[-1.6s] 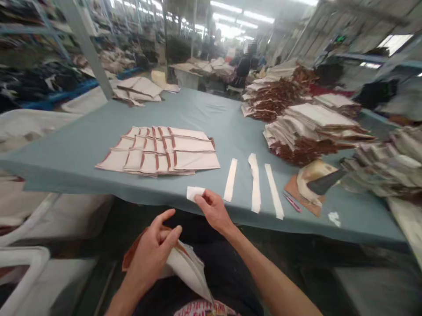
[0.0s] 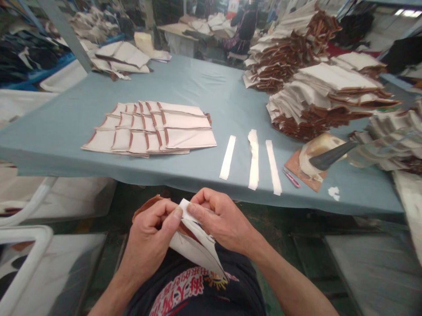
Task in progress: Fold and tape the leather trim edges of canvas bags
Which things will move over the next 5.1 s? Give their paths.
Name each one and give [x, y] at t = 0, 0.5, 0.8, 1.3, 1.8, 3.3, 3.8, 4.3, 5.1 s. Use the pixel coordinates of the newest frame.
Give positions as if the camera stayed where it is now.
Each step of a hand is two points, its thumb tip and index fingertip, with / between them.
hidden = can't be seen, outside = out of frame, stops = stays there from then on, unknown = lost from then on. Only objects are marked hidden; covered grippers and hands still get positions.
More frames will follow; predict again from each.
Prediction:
canvas bag with brown leather trim: [187, 242] [176, 245] [159, 244] [160, 253] [165, 237] [156, 239] [164, 249] [173, 250] [170, 272]
white tape strip: [189, 214] [192, 229] [174, 245] [176, 249] [178, 240] [174, 254] [160, 265] [162, 261] [144, 265]
left hand: [182, 208]/[180, 229] [149, 201]/[148, 234] [148, 226]/[157, 254] [144, 224]/[161, 258] [142, 205]/[165, 240] [159, 236]/[164, 248] [149, 241]/[139, 252] [153, 229]/[146, 238] [146, 228]/[157, 237]
right hand: [187, 204]/[193, 214] [183, 219]/[194, 228] [169, 239]/[179, 247] [168, 244]/[176, 253] [175, 230]/[183, 240] [166, 233]/[175, 244] [157, 236]/[172, 245] [165, 218]/[175, 231] [163, 238]/[183, 240]

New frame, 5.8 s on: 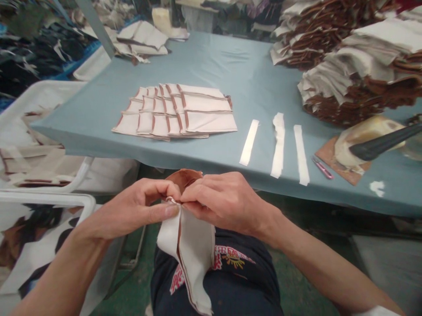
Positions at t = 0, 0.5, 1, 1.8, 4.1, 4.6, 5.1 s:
canvas bag with brown leather trim: [192, 241] [195, 240] [193, 242] [192, 243] [206, 245] stops
white tape strip: [169, 235] [173, 233] [171, 232] [169, 232] [194, 244] [195, 255] [192, 249]
left hand: [181, 211]/[173, 214] [188, 206]/[174, 213] [187, 204]/[171, 210] [184, 202]/[173, 207] [196, 209]/[174, 230] [192, 230]/[178, 247] unknown
right hand: [184, 198]/[184, 208] [190, 192]/[194, 209] [194, 193]/[188, 197] [186, 199]/[189, 199] [209, 214]/[207, 224] [205, 215]/[208, 228] [207, 224]/[208, 229]

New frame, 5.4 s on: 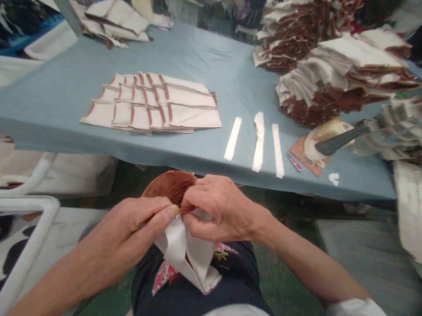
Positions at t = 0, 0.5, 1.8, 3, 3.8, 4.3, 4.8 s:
canvas bag with brown leather trim: [193, 241] [197, 238] [202, 239] [205, 226] [189, 230] [6, 178] hidden
white tape strip: [175, 241] [178, 245] [184, 246] [198, 240] [186, 246] outside hidden
left hand: [178, 209]/[155, 240] [174, 220]/[176, 232] [182, 214]/[172, 231] [191, 212]/[168, 227] [184, 215]/[161, 231] outside [68, 165]/[71, 161]
right hand: [188, 214]/[191, 219] [189, 214]/[192, 221] [192, 212]/[199, 219] [195, 203]/[199, 211] [191, 200]/[190, 206] [187, 183]/[188, 186] [186, 189]/[185, 193]

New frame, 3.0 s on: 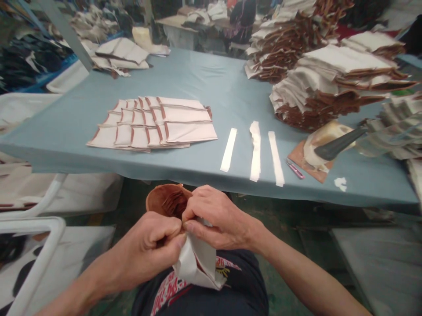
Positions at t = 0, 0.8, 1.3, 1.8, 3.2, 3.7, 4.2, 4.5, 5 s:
canvas bag with brown leather trim: [194, 244] [180, 248] [19, 201] hidden hidden hidden hidden hidden hidden
white tape strip: [187, 259] [176, 265] outside hidden hidden hidden hidden hidden hidden
canvas bag with brown leather trim: [191, 132] [191, 132] [191, 132] [191, 132] [184, 118] [189, 33] outside [218, 227] [203, 223]
left hand: [182, 229]/[158, 245] [176, 232]/[152, 250] outside [74, 185]/[77, 180] [168, 141]/[166, 137] [170, 146]/[168, 140] [166, 132]/[163, 128] [143, 155]/[157, 161] [174, 211]/[176, 202]
right hand: [184, 220]/[189, 228] [181, 216]/[181, 223] [183, 196]/[186, 198] [183, 203]/[183, 206] [192, 116]/[196, 124] outside/[195, 14] unknown

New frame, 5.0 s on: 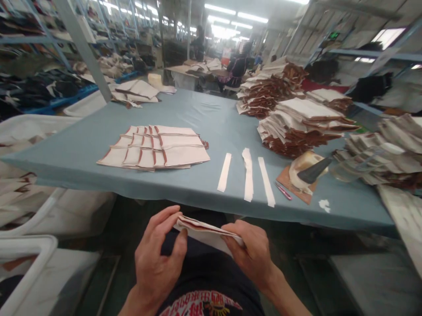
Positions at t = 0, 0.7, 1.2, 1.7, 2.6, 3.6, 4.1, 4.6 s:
canvas bag with brown leather trim: [207, 235] [208, 231] [201, 233] [182, 229] [190, 234] [193, 229] [208, 230] [211, 225]
left hand: [180, 226]/[184, 216] [195, 216]/[195, 230] [184, 217]/[184, 232] [178, 224]/[184, 242] [187, 230]/[185, 248] [187, 221]/[183, 237] [195, 214]/[190, 227] unknown
right hand: [225, 233]/[222, 236] [210, 225]/[210, 227] [179, 219]/[191, 219] [181, 226]/[188, 229] [189, 229]/[192, 234] [194, 228]/[202, 240] [213, 193]/[217, 189] [224, 180]/[224, 179]

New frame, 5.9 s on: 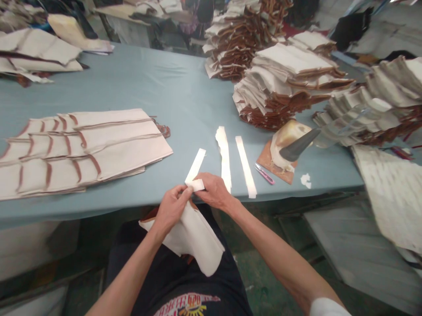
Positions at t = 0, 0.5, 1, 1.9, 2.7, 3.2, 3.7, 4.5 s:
canvas bag with brown leather trim: [191, 235] [192, 232] [189, 233] [175, 236] [140, 227] [115, 232] outside outside
white tape strip: [196, 171] [195, 172] [195, 172] [187, 160] [241, 109] [193, 121] [89, 286] outside
left hand: [195, 187]/[192, 196] [191, 184]/[187, 197] [176, 187]/[176, 194] [162, 180]/[158, 192] [128, 184]/[121, 190] [86, 193]/[86, 205] [83, 281]/[111, 287] outside/[98, 310]
right hand: [194, 188]/[193, 189] [198, 188]/[197, 189] [194, 184]/[194, 193] [207, 147]/[211, 155] [244, 93]/[247, 99] [190, 96]/[204, 114] [83, 288]/[110, 294] [75, 313]/outside

